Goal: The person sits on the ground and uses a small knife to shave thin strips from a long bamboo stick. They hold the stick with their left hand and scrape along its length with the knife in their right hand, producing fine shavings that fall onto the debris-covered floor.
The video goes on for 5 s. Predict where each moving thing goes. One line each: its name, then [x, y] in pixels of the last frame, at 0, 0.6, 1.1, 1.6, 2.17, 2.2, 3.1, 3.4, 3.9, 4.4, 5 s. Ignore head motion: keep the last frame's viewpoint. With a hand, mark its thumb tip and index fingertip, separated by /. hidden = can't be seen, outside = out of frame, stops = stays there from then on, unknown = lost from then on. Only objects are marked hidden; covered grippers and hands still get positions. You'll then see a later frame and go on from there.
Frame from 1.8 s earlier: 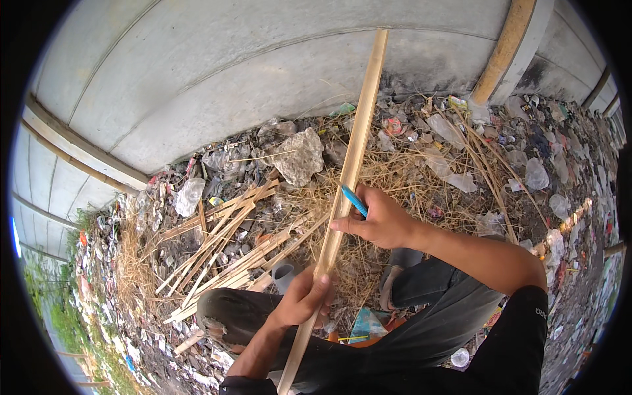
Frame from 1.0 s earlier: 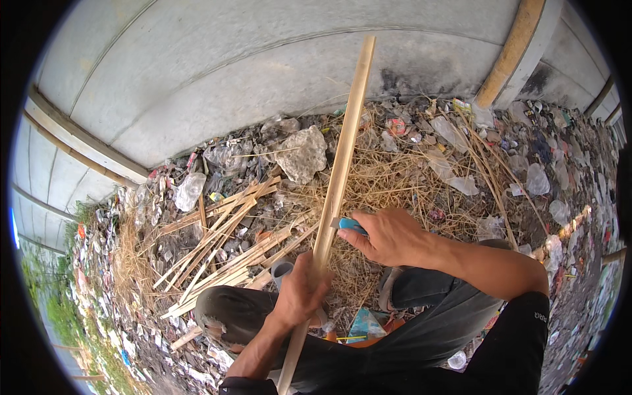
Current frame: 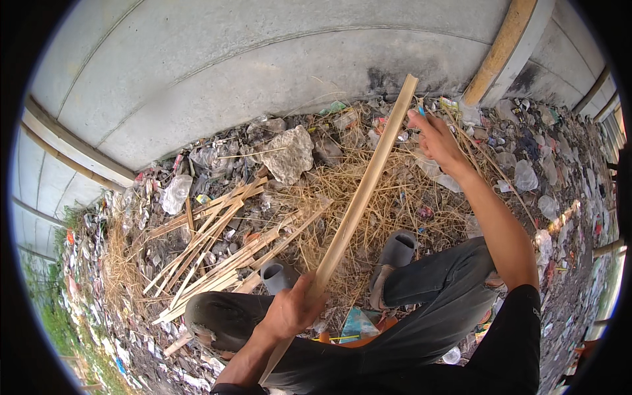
long split bamboo strip: [348, 227] [322, 226] [312, 235] [313, 235] [325, 239] [331, 241] [317, 234] [309, 234] [334, 244] [316, 240] [336, 244]
blue utility knife: [422, 112] [343, 225] [345, 192] [444, 109] [371, 151] [386, 133] [339, 243] [330, 246] [422, 104] [369, 189] [403, 130]
left hand: [327, 302]/[313, 275] [324, 283]/[315, 263] [312, 279]/[301, 259] [310, 294]/[306, 278] [314, 301]/[305, 281] [316, 306]/[308, 287] [322, 274]/[315, 267] [311, 276]/[303, 268] [320, 302]/[310, 294] [312, 291]/[304, 290] [320, 297]/[310, 289]
right hand: [412, 114]/[418, 138] [333, 237]/[348, 230] [333, 206]/[351, 211] [436, 106]/[438, 132] [369, 154]/[383, 170] [383, 137]/[394, 156] [332, 253]/[348, 244] [322, 253]/[341, 241] [424, 97]/[428, 123] [359, 196]/[376, 197] [390, 131]/[403, 142]

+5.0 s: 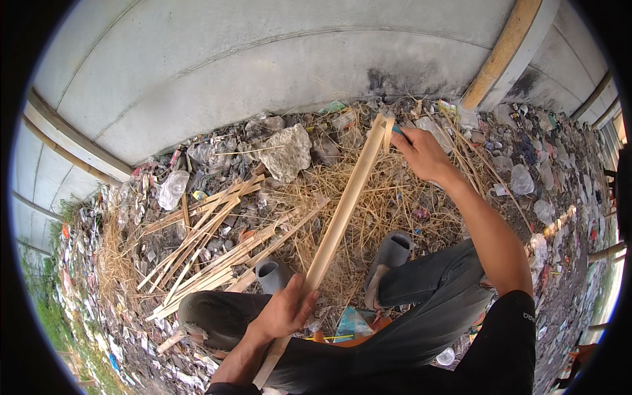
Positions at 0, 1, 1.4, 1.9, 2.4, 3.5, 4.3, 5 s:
long split bamboo strip: [331, 243] [331, 246] [326, 246] [325, 241] [321, 239] [306, 239] [304, 236] [315, 236]
blue utility knife: [399, 131] [397, 136] [380, 143] [375, 149] [369, 145] [327, 206] [315, 235] [372, 124]
left hand: [314, 295]/[304, 287] [316, 299]/[307, 286] [314, 297]/[304, 285] [312, 295]/[301, 285] [310, 292]/[301, 283] [302, 286]/[292, 273] [301, 280]/[295, 273] [303, 285]/[308, 279]
right hand: [386, 131]/[398, 143] [393, 135]/[406, 156] [376, 145]/[398, 176] [375, 146]/[389, 177] [363, 156]/[380, 188] [333, 196]/[354, 219] [323, 218]/[341, 234] [364, 137]/[373, 168]

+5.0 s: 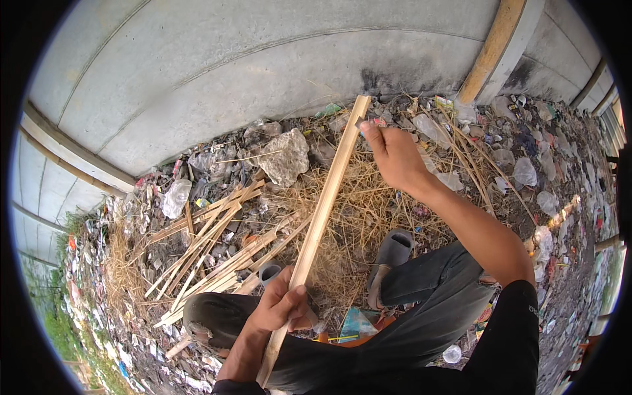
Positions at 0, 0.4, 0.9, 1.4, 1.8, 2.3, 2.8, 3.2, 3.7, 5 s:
long split bamboo strip: [313, 237] [316, 238] [306, 231] [301, 229] [309, 232] [298, 225] [305, 233] [304, 234] [322, 239] [312, 238]
blue utility knife: [363, 124] [373, 116] [321, 203] [314, 209] [321, 221] [302, 236] [339, 225] [319, 254] [425, 100] [314, 254]
left hand: [302, 285]/[307, 280] [298, 287]/[308, 282] [293, 283]/[303, 279] [287, 282]/[298, 285] [294, 280]/[296, 290] [292, 281]/[299, 281] [310, 272]/[309, 256] [308, 275]/[307, 260] [312, 299]/[317, 286] [307, 271]/[314, 282]
right hand: [356, 138]/[368, 168] [365, 125]/[373, 154] [324, 207]/[342, 219] [319, 198]/[341, 212] [323, 201]/[345, 217] [312, 227]/[333, 241] [328, 232]/[349, 227] [316, 264]/[335, 253] [420, 97]/[421, 117] [312, 258]/[336, 254]

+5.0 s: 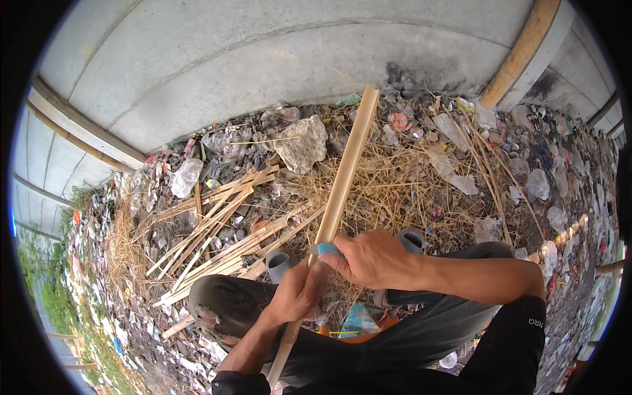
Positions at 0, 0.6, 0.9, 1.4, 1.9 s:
long split bamboo strip: [327, 231] [336, 248] [329, 246] [318, 239] [321, 238]
blue utility knife: [328, 249] [390, 137] [463, 106] [423, 145] [414, 161]
left hand: [319, 265]/[325, 276] [324, 278]/[323, 291] [310, 287]/[312, 301] [304, 279]/[309, 290] [306, 279]/[310, 293]
right hand: [326, 253]/[350, 250] [389, 137]/[404, 159] [457, 100]/[458, 125] [406, 151]/[430, 161] [394, 169]/[431, 176]

